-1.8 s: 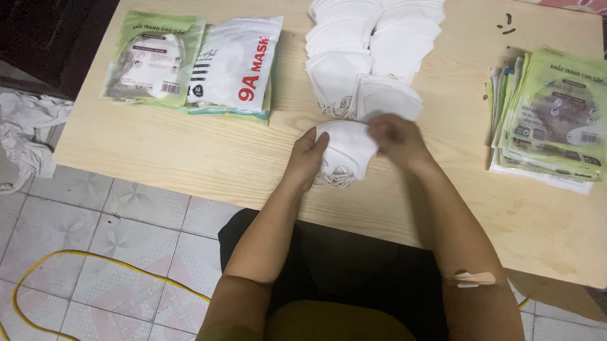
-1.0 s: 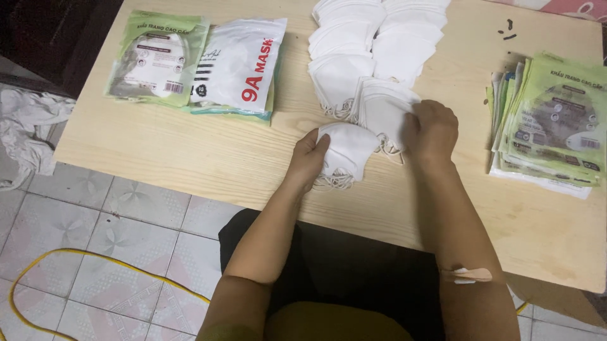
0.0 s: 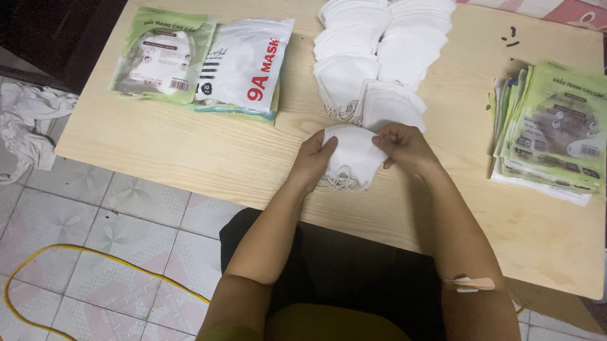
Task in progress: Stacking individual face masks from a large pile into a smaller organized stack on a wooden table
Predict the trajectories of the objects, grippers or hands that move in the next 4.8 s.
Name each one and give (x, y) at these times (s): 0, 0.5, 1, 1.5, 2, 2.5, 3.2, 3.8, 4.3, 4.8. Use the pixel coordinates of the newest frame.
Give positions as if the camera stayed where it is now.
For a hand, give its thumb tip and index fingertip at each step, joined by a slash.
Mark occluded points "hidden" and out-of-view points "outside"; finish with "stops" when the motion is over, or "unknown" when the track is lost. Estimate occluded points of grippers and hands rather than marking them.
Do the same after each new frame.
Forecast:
white folded face mask: (395, 108) (391, 115) (392, 117) (400, 115) (362, 150) hidden hidden hidden hidden hidden
white folded face mask: hidden hidden hidden hidden (394, 105) (390, 110) (406, 112) (358, 153) hidden hidden
white folded face mask: hidden hidden hidden hidden hidden hidden hidden (393, 105) (388, 111) (403, 113)
right hand: (377, 141)/(376, 138) (396, 131)/(421, 104) (411, 130)/(417, 116) (429, 115)/(435, 112) (373, 151)/(379, 130) (398, 119)/(412, 104) (422, 110)/(436, 108) (360, 140)/(367, 136) (391, 126)/(418, 98) (418, 111)/(426, 110)

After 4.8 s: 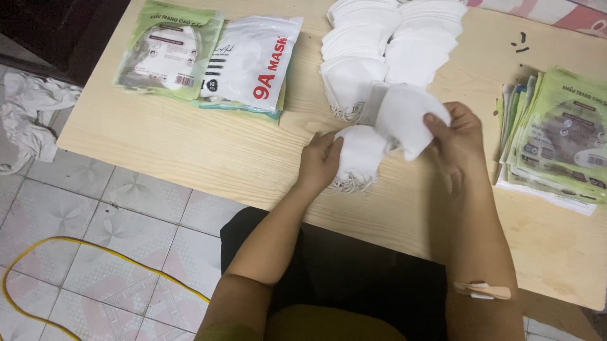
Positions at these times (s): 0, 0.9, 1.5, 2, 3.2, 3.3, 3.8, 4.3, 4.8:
small stack of white face masks: (358, 156) (362, 159) (359, 160) (356, 163) (362, 160) (361, 161) (314, 127) (328, 131) (356, 155)
white folded face mask: (411, 117) (367, 155) hidden hidden hidden hidden hidden hidden hidden
white folded face mask: hidden (398, 112) (424, 114) (374, 156) (366, 156) hidden hidden hidden hidden
thick bunch of white face masks: hidden hidden hidden hidden hidden hidden (350, 160) (369, 141) (382, 118)
left hand: (342, 139)/(345, 133) (343, 139)/(351, 134) (340, 142)/(340, 154) (337, 134)/(349, 133) (338, 135)/(346, 135) (346, 142)/(351, 137) (286, 112)/(292, 106) (297, 117)/(300, 110) (336, 136)/(341, 129)
right hand: (425, 116)/(433, 115) (406, 121)/(429, 97) (449, 112)/(459, 111) (392, 144)/(400, 136) (388, 142)/(388, 141) (385, 142)/(385, 140) (346, 166)/(365, 132) (375, 137)/(384, 118) (404, 118)/(411, 105)

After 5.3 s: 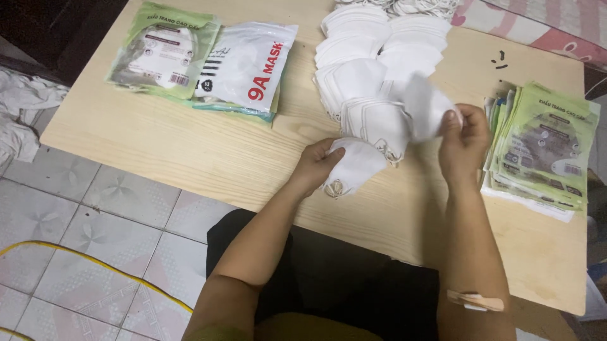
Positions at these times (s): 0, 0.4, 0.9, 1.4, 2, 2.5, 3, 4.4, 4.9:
small stack of white face masks: (356, 164) (343, 172) (354, 165) (354, 167) (341, 166) (350, 167) (350, 165) (341, 166) (341, 165)
white folded face mask: (427, 109) (379, 160) (359, 161) hidden hidden hidden hidden hidden hidden
white folded face mask: hidden hidden (392, 119) (391, 125) (375, 151) (355, 159) hidden hidden hidden
white folded face mask: hidden hidden hidden hidden hidden (389, 118) (388, 126) (366, 152) (361, 152)
left hand: (343, 149)/(346, 140) (335, 148)/(344, 143) (338, 145)/(342, 142) (340, 145)/(341, 142) (330, 137)/(340, 135) (331, 139)/(340, 136) (333, 140)/(339, 139) (325, 136)/(334, 132) (322, 135)/(328, 132)
right hand: (452, 111)/(455, 106) (400, 144)/(397, 140) (384, 137)/(385, 135) (394, 137)/(409, 118) (378, 152)/(386, 142) (367, 144)/(371, 137) (394, 135)/(415, 111) (385, 139)/(390, 134) (386, 141)/(392, 137)

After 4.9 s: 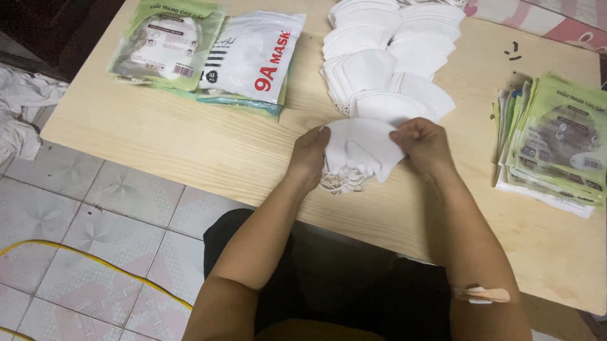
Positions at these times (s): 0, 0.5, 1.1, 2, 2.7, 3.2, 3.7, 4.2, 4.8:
small stack of white face masks: (347, 159) (353, 159) (342, 135) (350, 143) (324, 114) (333, 125) (345, 150) (344, 154) (339, 152)
white folded face mask: (368, 146) (365, 148) (348, 127) hidden hidden hidden hidden hidden hidden
white folded face mask: hidden hidden (396, 117) (357, 136) hidden hidden hidden hidden hidden
thin bunch of white face masks: hidden hidden (349, 175) (349, 175) (345, 166) (394, 123) (421, 105) (357, 148) hidden
left hand: (328, 128)/(333, 125) (335, 126)/(345, 125) (311, 118)/(318, 111) (317, 119)/(327, 114) (291, 108)/(294, 98) (302, 112)/(307, 106) (326, 131)/(333, 124) stops
right hand: (394, 134)/(399, 130) (386, 133)/(392, 130) (394, 133)/(414, 106) (381, 127)/(383, 125) (361, 165)/(370, 149) (422, 121)/(429, 110) (462, 99)/(475, 100) (384, 132)/(385, 124) (416, 117)/(414, 109)

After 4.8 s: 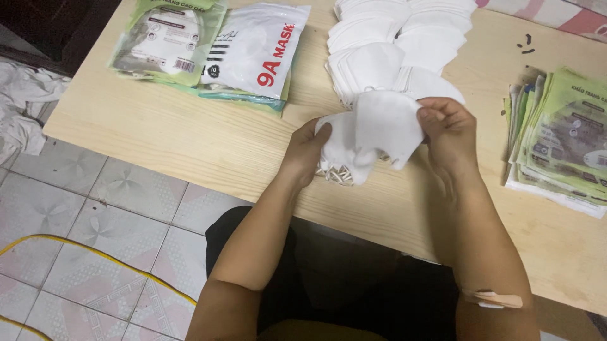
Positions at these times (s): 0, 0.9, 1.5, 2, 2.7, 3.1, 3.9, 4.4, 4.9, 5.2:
small stack of white face masks: (343, 149) (352, 152) (348, 150) (345, 153) (345, 155) (352, 155) (349, 155) (337, 160) (348, 165) (362, 189)
white folded face mask: (389, 125) (358, 150) hidden hidden hidden hidden hidden hidden hidden hidden
white folded face mask: hidden (395, 120) (422, 109) (369, 140) hidden hidden hidden hidden hidden hidden
white folded face mask: hidden hidden hidden hidden (386, 132) (358, 151) hidden hidden hidden hidden
white folded face mask: hidden hidden hidden hidden hidden (397, 108) (408, 112) (385, 125) (356, 155) hidden
left hand: (328, 126)/(332, 120) (335, 133)/(336, 121) (330, 135)/(333, 121) (328, 127)/(333, 116) (331, 130)/(326, 113) (340, 139)/(326, 111) (333, 138)/(322, 107) (322, 136)/(308, 110) (329, 147)/(314, 118) (352, 166)/(355, 150)
right hand: (423, 113)/(421, 105) (405, 132)/(420, 110) (456, 101)/(468, 95) (395, 124)/(402, 116) (404, 119)/(410, 114) (380, 133)/(381, 131) (442, 99)/(444, 98) (419, 116)/(418, 113) (404, 158)/(395, 134) (390, 195)/(384, 166)

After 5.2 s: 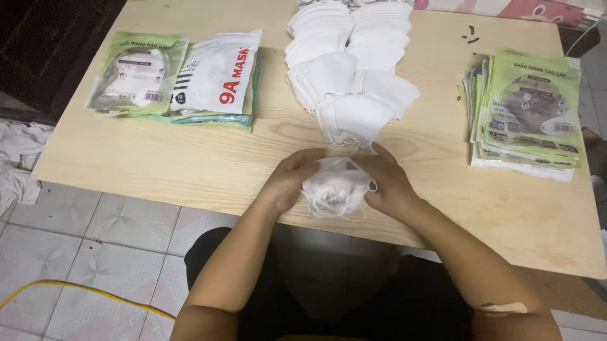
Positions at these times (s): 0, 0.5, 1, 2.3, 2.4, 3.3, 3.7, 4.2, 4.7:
small stack of white face masks: (336, 185) (347, 168) (345, 162) (335, 167) (337, 152) (328, 173) stops
left hand: (322, 164)/(324, 150) (312, 144)/(322, 135) (310, 140)/(318, 129) (324, 166)/(320, 146) (318, 145)/(302, 123) (307, 134)/(328, 146) (305, 133)/(326, 144) (306, 132)/(328, 141) (307, 128)/(330, 137)
right hand: (363, 187)/(351, 160) (344, 185)/(362, 148) (343, 173)/(352, 145) (344, 172)/(344, 154) (351, 158)/(357, 143) (338, 177)/(335, 161) (343, 174)/(339, 153) (343, 174)/(338, 150) (338, 180)/(337, 160)

